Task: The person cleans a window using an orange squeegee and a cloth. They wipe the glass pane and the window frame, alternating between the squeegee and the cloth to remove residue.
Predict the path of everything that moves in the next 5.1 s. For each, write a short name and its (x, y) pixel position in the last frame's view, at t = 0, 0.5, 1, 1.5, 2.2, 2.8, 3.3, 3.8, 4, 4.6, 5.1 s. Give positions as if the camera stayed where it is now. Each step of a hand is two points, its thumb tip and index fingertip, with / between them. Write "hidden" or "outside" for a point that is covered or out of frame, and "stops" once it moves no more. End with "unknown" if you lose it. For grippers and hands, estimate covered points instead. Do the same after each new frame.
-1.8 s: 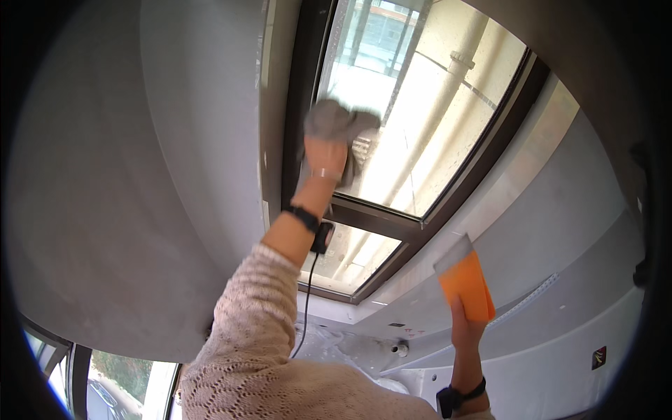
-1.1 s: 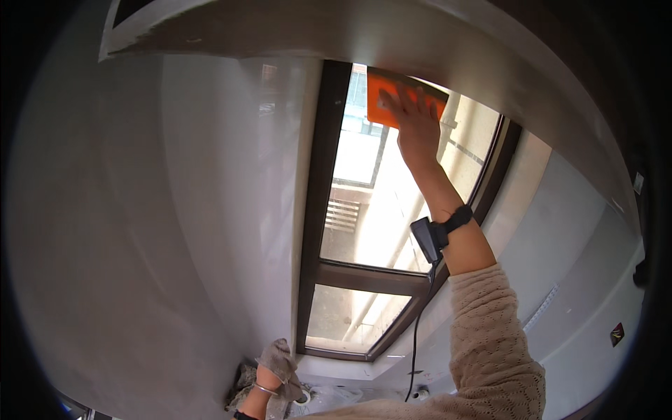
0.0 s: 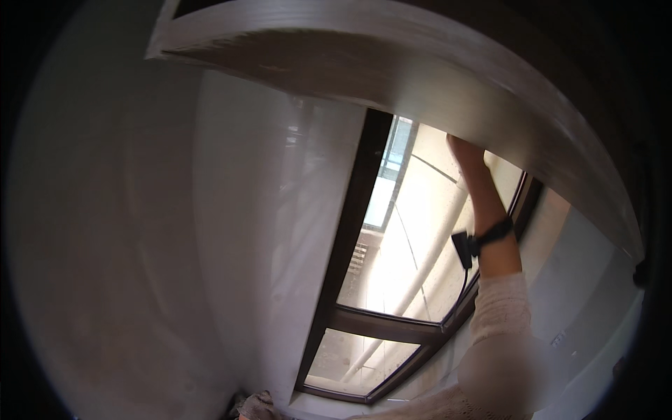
orange squeegee: (459, 150) (483, 161) (427, 232) (424, 259) (366, 308) (409, 302) (422, 320) (430, 299) (425, 308) (415, 315) (377, 300)
grey-brown cleaning cloth: (257, 407) (269, 401) (272, 414) (254, 419) outside outside outside outside outside outside outside
left hand: (276, 407)/(277, 409) (273, 393)/(279, 387) (291, 410)/(285, 404) (263, 416)/(263, 403) outside/(262, 408) outside/(251, 413) outside/(262, 412) outside/(263, 411) outside/(263, 411) outside/(261, 414) outside/(261, 407)
right hand: (465, 126)/(456, 111) (495, 174)/(496, 165) (434, 236)/(419, 212) (439, 270)/(429, 260) (390, 303)/(384, 296) (413, 306)/(410, 301) (436, 317)/(430, 313) (435, 307)/(432, 301) (436, 311)/(433, 305) (427, 317)/(425, 309) (395, 300)/(389, 296)

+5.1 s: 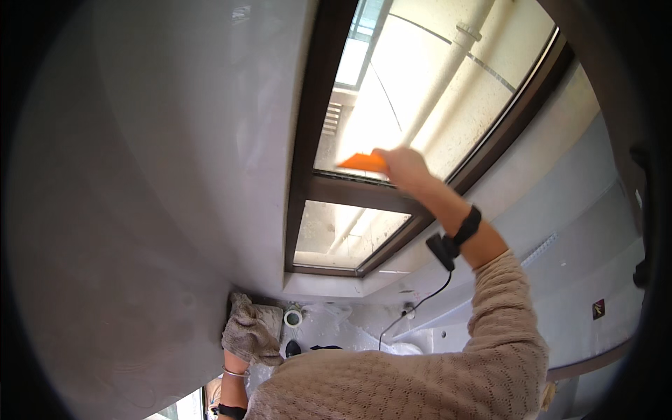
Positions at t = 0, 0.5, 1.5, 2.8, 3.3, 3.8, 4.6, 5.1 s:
orange squeegee: (363, 163) (460, 206) (493, 284) (483, 324) (494, 338) (489, 341) (491, 347) (488, 358)
grey-brown cleaning cloth: (250, 334) (382, 80) hidden outside (369, 160) (397, 156) (394, 194) (315, 190)
left hand: (260, 331)/(252, 315) (396, 100)/(383, 62) unknown
right hand: (385, 162)/(377, 157) (464, 220)/(474, 207) (493, 288)/(498, 286) (481, 327)/(488, 324) (491, 344)/(495, 341) (487, 344)/(492, 343) (489, 350)/(494, 346) (485, 364)/(489, 363)

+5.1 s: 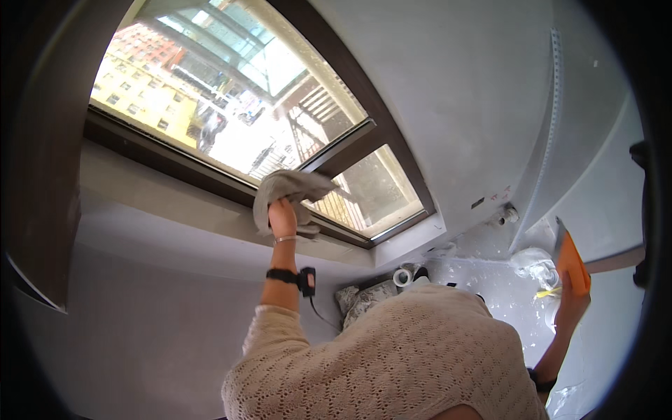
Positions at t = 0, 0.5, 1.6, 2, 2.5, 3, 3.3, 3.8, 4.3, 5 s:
orange squeegee: (571, 259) (583, 276) (580, 266) (571, 254) (571, 263) (570, 266) (567, 261) (560, 251) (558, 252) (552, 246)
grey-brown cleaning cloth: (291, 195) (291, 207) (372, 141) (380, 198) (370, 174) (389, 166) (386, 173) (350, 189) (278, 198) (173, 162)
left hand: (284, 194)/(282, 192) (287, 200)/(286, 203) (379, 128)/(356, 131) (363, 171)/(374, 173) (358, 143)/(352, 145) (368, 132)/(368, 127) (367, 128)/(367, 123) (292, 157)/(293, 148) (288, 199)/(274, 197) (198, 165)/(178, 160)
right hand: (568, 272)/(576, 266) (580, 289)/(587, 286) (578, 279)/(585, 276) (569, 267)/(576, 263) (568, 276)/(576, 272) (569, 279)/(577, 274) (565, 276)/(573, 270) (562, 265)/(569, 259) (557, 267)/(564, 260) (554, 258)/(559, 251)

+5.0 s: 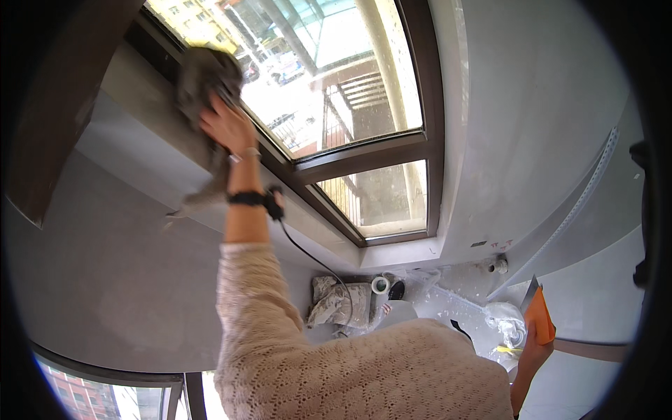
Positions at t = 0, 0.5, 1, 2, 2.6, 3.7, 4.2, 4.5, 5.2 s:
orange squeegee: (538, 312) (543, 316) (536, 336) (505, 322) (492, 345) (439, 286) (413, 303) (432, 256) (443, 276)
grey-brown cleaning cloth: (208, 94) (340, 167) (409, 90) (345, 190) (389, 267) (404, 314) (396, 294) (396, 297) (339, 194)
left hand: (233, 107)/(213, 94) (335, 165)/(334, 160) (428, 105)/(410, 90) (333, 184)/(332, 178) (390, 241)/(392, 245) (382, 301)/(377, 294) (390, 316)/(397, 301) (374, 291)/(370, 286) (365, 203)/(362, 192)
right hand: (536, 324)/(542, 319) (538, 327)/(546, 323) (531, 345)/(538, 342) (499, 333)/(510, 329) (488, 354)/(500, 348) (444, 278)/(425, 282) (417, 293)/(403, 297) (438, 252)/(430, 251) (449, 274)/(440, 274)

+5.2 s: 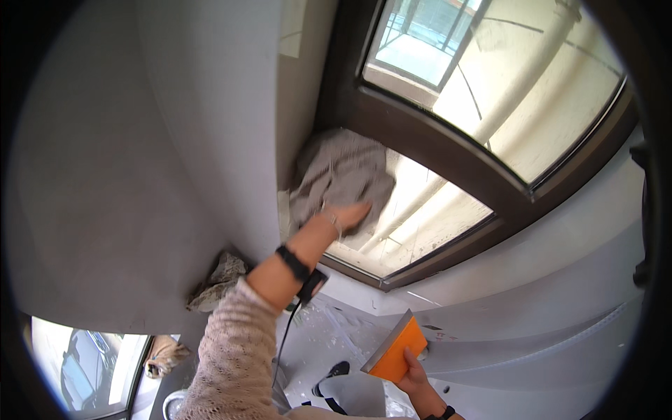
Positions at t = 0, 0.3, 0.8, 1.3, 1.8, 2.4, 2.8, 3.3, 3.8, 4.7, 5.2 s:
orange squeegee: (396, 349) (355, 321) (319, 296) (329, 301) (299, 331) (301, 342) (315, 339) (304, 344) (388, 325) (387, 156) (392, 149)
grey-brown cleaning cloth: (340, 178) (320, 217) (342, 134) (449, 206) (357, 260) (295, 240) (315, 258) (364, 282) (326, 274) (290, 299) (291, 297)
left hand: (365, 211)/(369, 196) (352, 222)/(353, 205) (374, 133)/(368, 108) (461, 217)/(475, 200) (367, 259)/(373, 252) (317, 242)/(318, 229) (333, 255)/(331, 248) (382, 277)/(382, 274) (319, 277)/(329, 265) (302, 303)/(299, 306) (305, 303)/(302, 307)
right hand: (405, 350)/(392, 345) (363, 324)/(353, 318) (327, 305)/(319, 296) (335, 304)/(328, 298) (301, 335)/(302, 325) (310, 343)/(310, 338) (325, 342)/(324, 339) (315, 344)/(314, 341) (382, 329)/(385, 316) (393, 171)/(365, 153) (401, 167)/(373, 145)

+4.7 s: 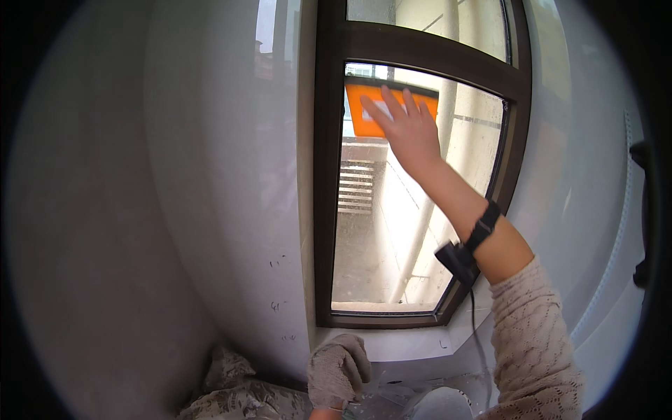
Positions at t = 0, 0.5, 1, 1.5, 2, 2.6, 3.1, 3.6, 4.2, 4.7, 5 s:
orange squeegee: (390, 108) (391, 99) (440, 161) (440, 186) (452, 174) (422, 244) (391, 192) (418, 287) (469, 223) (473, 163) (407, 133)
grey-brown cleaning cloth: (339, 371) (341, 367) (346, 365) (356, 363) (356, 362) (349, 364) (338, 363) (334, 367) (334, 368) (333, 368) (344, 367)
left hand: (361, 367)/(358, 376) (366, 364)/(363, 375) (366, 364)/(365, 376) (374, 358)/(375, 372) (374, 355)/(375, 370) (357, 352)/(366, 353) (345, 354)/(353, 372) (323, 356)/(333, 351) (316, 352)/(329, 349) (327, 352)/(342, 346) (342, 352)/(352, 364)
right hand: (400, 131)/(369, 108) (405, 122)/(373, 99) (446, 174)/(423, 154) (451, 181)/(433, 164) (461, 173)/(442, 155) (426, 255)/(414, 242) (401, 206)/(382, 185) (424, 294)/(419, 282) (448, 223)/(449, 217) (457, 164)/(460, 159) (409, 132)/(419, 119)

